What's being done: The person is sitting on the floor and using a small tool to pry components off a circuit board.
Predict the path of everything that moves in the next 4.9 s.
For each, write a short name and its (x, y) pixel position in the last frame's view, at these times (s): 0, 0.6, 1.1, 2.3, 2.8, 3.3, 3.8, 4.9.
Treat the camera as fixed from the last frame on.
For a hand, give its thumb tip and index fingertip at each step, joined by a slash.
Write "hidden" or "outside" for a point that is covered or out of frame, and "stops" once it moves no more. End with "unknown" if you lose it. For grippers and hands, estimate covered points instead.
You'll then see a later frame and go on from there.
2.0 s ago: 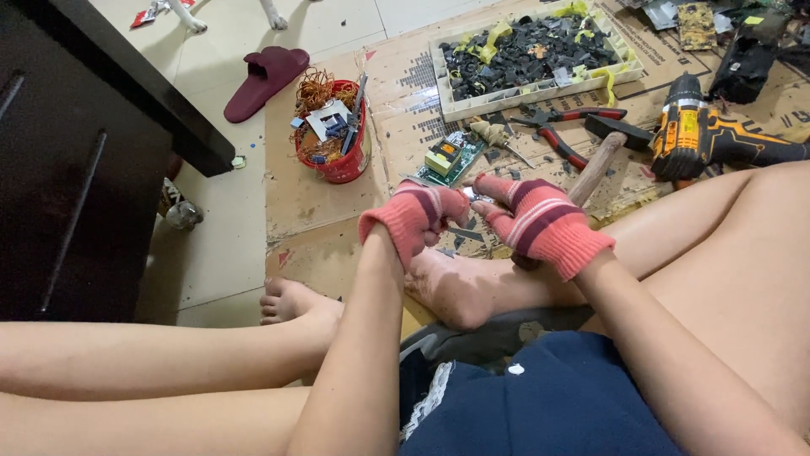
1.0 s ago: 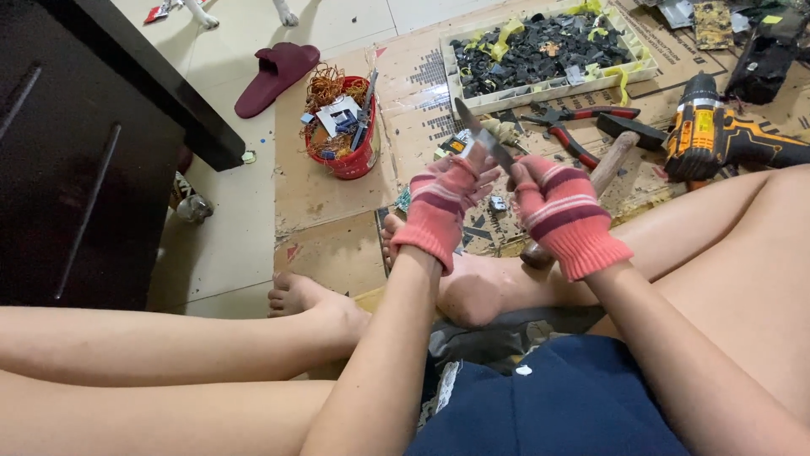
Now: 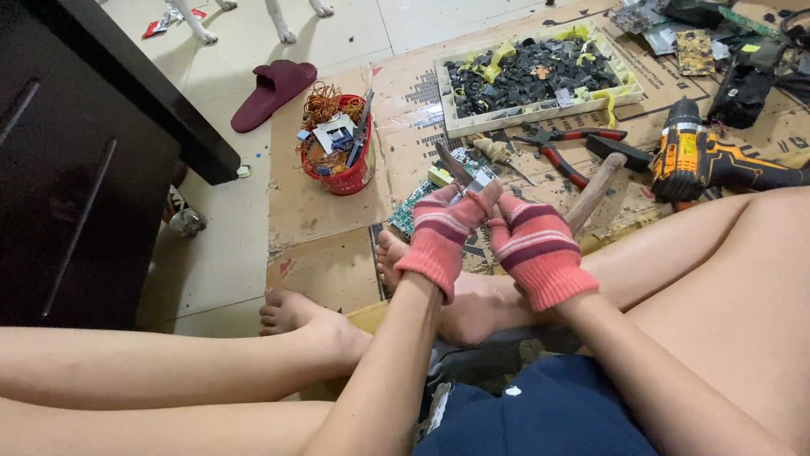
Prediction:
knife with yellow handle: (461, 174) (455, 177) (474, 162) (451, 181) (474, 165) (469, 176) (492, 172) (465, 170)
small slotted metal heat sink: (480, 182) (475, 179) (466, 177) (466, 174) (473, 176) (477, 178) (473, 183) (463, 185)
left hand: (490, 178)/(468, 185) (490, 177)/(452, 188) (482, 171)/(453, 186) (486, 160)/(457, 173) (492, 164)/(458, 174) (501, 180)/(461, 181) (491, 188)/(452, 188) (481, 182)/(445, 191)
right hand: (495, 218)/(498, 224) (487, 206)/(485, 221) (489, 196)/(494, 213) (482, 213)/(476, 227) (489, 199)/(497, 210) (487, 211)/(473, 221) (501, 196)/(508, 213) (491, 211)/(479, 211)

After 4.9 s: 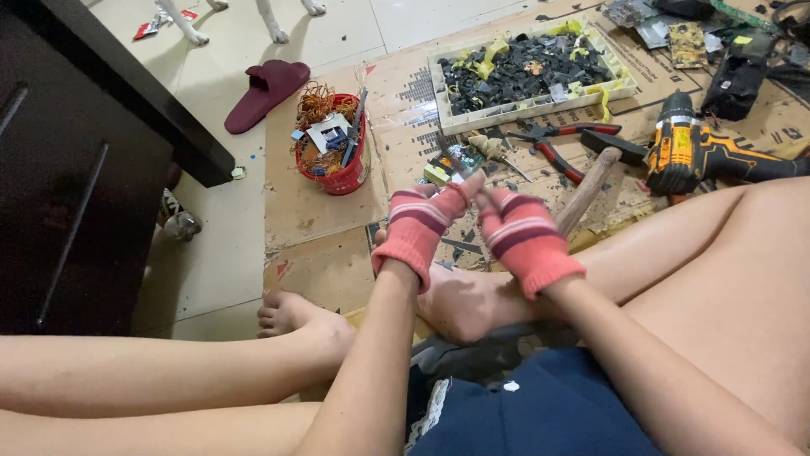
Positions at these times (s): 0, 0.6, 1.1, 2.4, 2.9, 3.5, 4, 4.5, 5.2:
knife with yellow handle: (458, 165) (463, 164) (456, 169) (442, 175) (460, 178) (489, 165) (464, 189) (463, 194) (468, 189)
small slotted metal heat sink: (457, 180) (454, 179) (451, 180) (455, 172) (458, 190) (455, 188) hidden hidden (439, 219)
left hand: (475, 176)/(439, 186) (473, 177)/(458, 198) (474, 177)/(458, 197) (482, 182)/(442, 185) (496, 192)/(444, 196) (455, 196)/(433, 193) (465, 168)/(442, 181) (457, 176)/(440, 182) (456, 178)/(445, 195)
right hand: (485, 205)/(473, 206) (482, 206)/(474, 209) (480, 207)/(472, 215) (475, 220)/(469, 215) (490, 212)/(482, 211) (499, 189)/(496, 201) (480, 198)/(476, 211) (482, 209)/(477, 222) (486, 203)/(479, 211)

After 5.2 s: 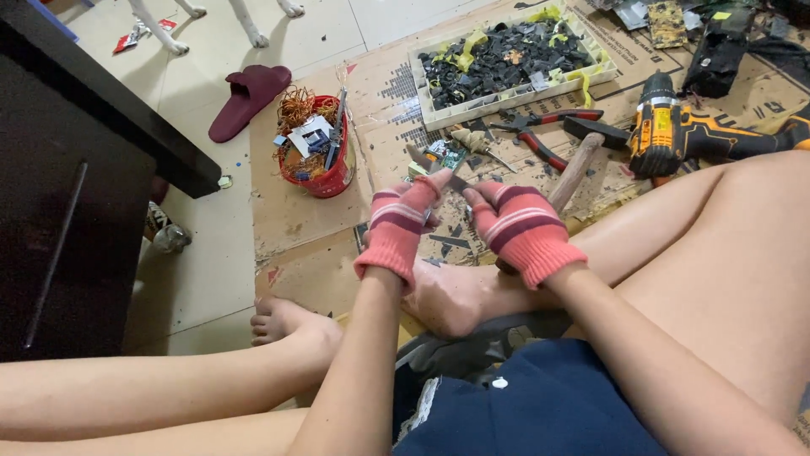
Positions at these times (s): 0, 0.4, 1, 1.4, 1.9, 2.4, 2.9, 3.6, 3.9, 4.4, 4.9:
knife with yellow handle: (453, 181) (451, 188) (443, 199) (469, 153) (474, 155) (451, 182) (444, 189) (442, 167) (437, 182) (436, 171) (466, 176)
small slotted metal heat sink: (428, 213) (430, 212) (434, 212) (437, 196) (443, 203) (433, 202) (429, 204) (447, 209) (446, 211) hidden hidden
left hand: (441, 171)/(433, 188) (440, 162)/(434, 185) (439, 157)/(440, 188) (430, 151)/(445, 185) (434, 152)/(451, 189) (420, 155)/(442, 191) (419, 164)/(435, 194) (440, 158)/(449, 191) (444, 152)/(451, 183) (444, 163)/(448, 191) (442, 168)/(444, 191)
right hand: (472, 194)/(467, 202) (465, 203)/(464, 216) (456, 217)/(451, 222) (471, 175)/(479, 187) (481, 176)/(482, 187) (468, 203)/(459, 208) (463, 211)/(457, 215) (471, 202)/(462, 197) (466, 218)/(466, 216) (468, 217)/(454, 199) (474, 202)/(470, 203)

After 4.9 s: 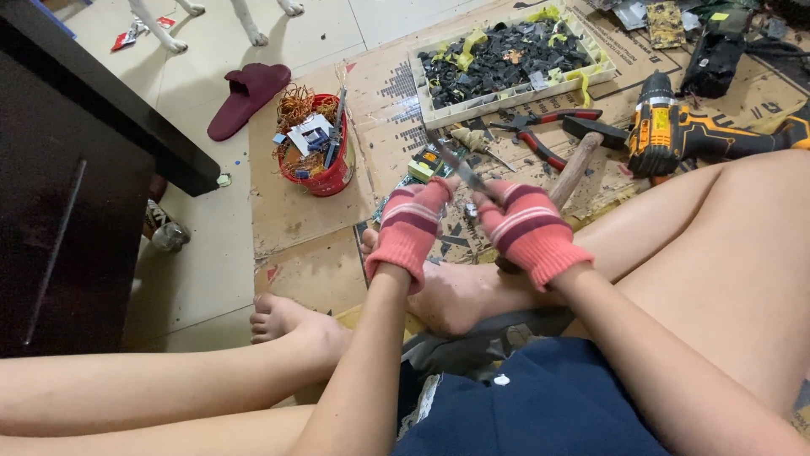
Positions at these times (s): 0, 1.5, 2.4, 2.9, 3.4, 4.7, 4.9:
knife with yellow handle: (466, 174) (444, 200) (452, 186) (449, 193) (445, 198) (436, 208) (456, 183)
left hand: (442, 165)/(444, 189) (440, 172)/(435, 186) (430, 176)/(425, 183) (431, 179)/(423, 181) (426, 180)/(419, 179) (421, 183)/(405, 168) (415, 175)/(400, 168)
right hand: (473, 199)/(469, 201) (462, 226)/(445, 220) (471, 205)/(462, 210) (468, 220)/(461, 213) (462, 217)/(454, 218) (454, 224)/(446, 226) (469, 201)/(463, 206)

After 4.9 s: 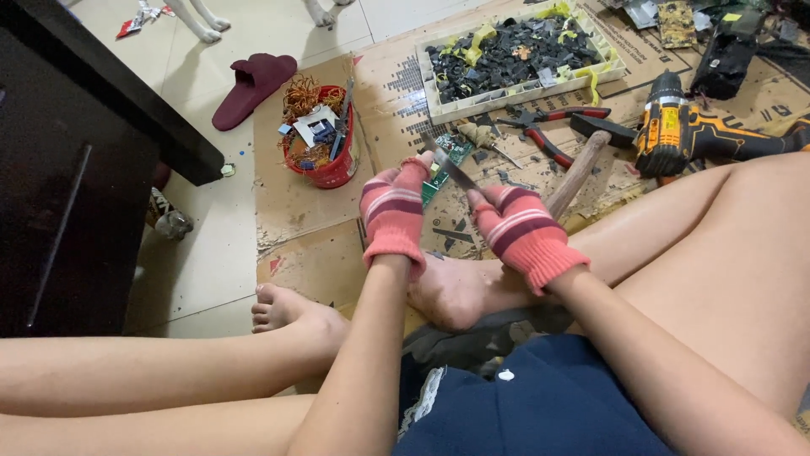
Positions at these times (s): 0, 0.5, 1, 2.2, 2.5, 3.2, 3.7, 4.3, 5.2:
knife with yellow handle: (461, 177) (444, 214) (443, 225) (439, 233) (461, 251) (512, 166) (538, 142) (468, 151) (511, 168)
small slotted metal heat sink: hidden (422, 213) (432, 217) (436, 215) (428, 212) (470, 155) (486, 132) (422, 144) (465, 158)
small green circuit board piece: hidden hidden hidden hidden hidden (794, 56) (628, 139) (495, 222) hidden
left hand: (420, 169)/(405, 161) (417, 180)/(406, 193) (414, 210)/(421, 234) (439, 219)/(429, 225) (420, 215)/(422, 214) (465, 149)/(467, 148) (479, 125)/(478, 126) (457, 141)/(468, 142) (485, 157)/(492, 157)
right hand: (474, 196)/(467, 201) (456, 230)/(458, 228) (459, 236)/(447, 224) (448, 233)/(453, 235) (643, 120)/(628, 108) (802, 75)/(804, 81) (635, 124)/(651, 131) (516, 211)/(509, 218) (787, 141)/(760, 145)

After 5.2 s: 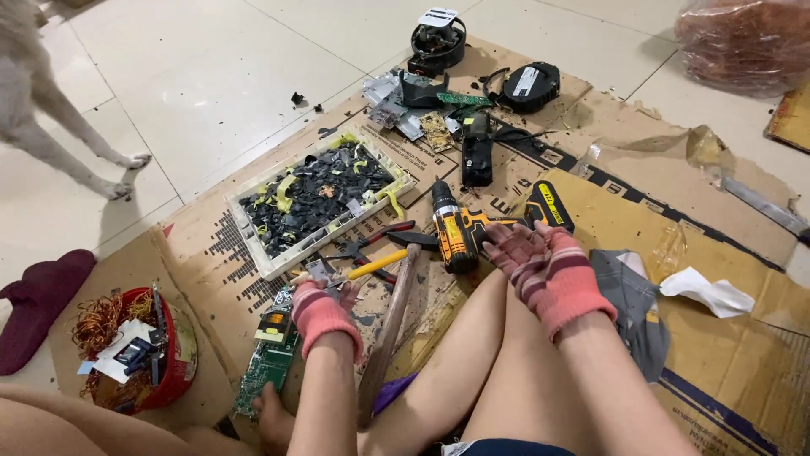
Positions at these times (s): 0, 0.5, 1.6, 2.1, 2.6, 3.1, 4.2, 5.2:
knife with yellow handle: (367, 269) (370, 271) (404, 285) (383, 302) (382, 308) (400, 303) (408, 303) (411, 300)
small slotted metal heat sink: (321, 275) (327, 274) (384, 283) (382, 284) (368, 293) (371, 294) (376, 289) (379, 290)
left hand: (340, 268)/(347, 265) (332, 276)/(337, 273) (367, 249)/(379, 278) (343, 247)/(365, 283) (333, 259)/(356, 294) (344, 255)/(364, 292) (346, 263)/(370, 299) (345, 285)/(368, 305)
right hand: (537, 222)/(523, 227) (501, 251)/(485, 253) (404, 303)/(415, 300) (390, 312)/(399, 312) (381, 314)/(397, 312) (396, 311)/(407, 313) (400, 297)/(423, 303) (420, 328)/(413, 297)

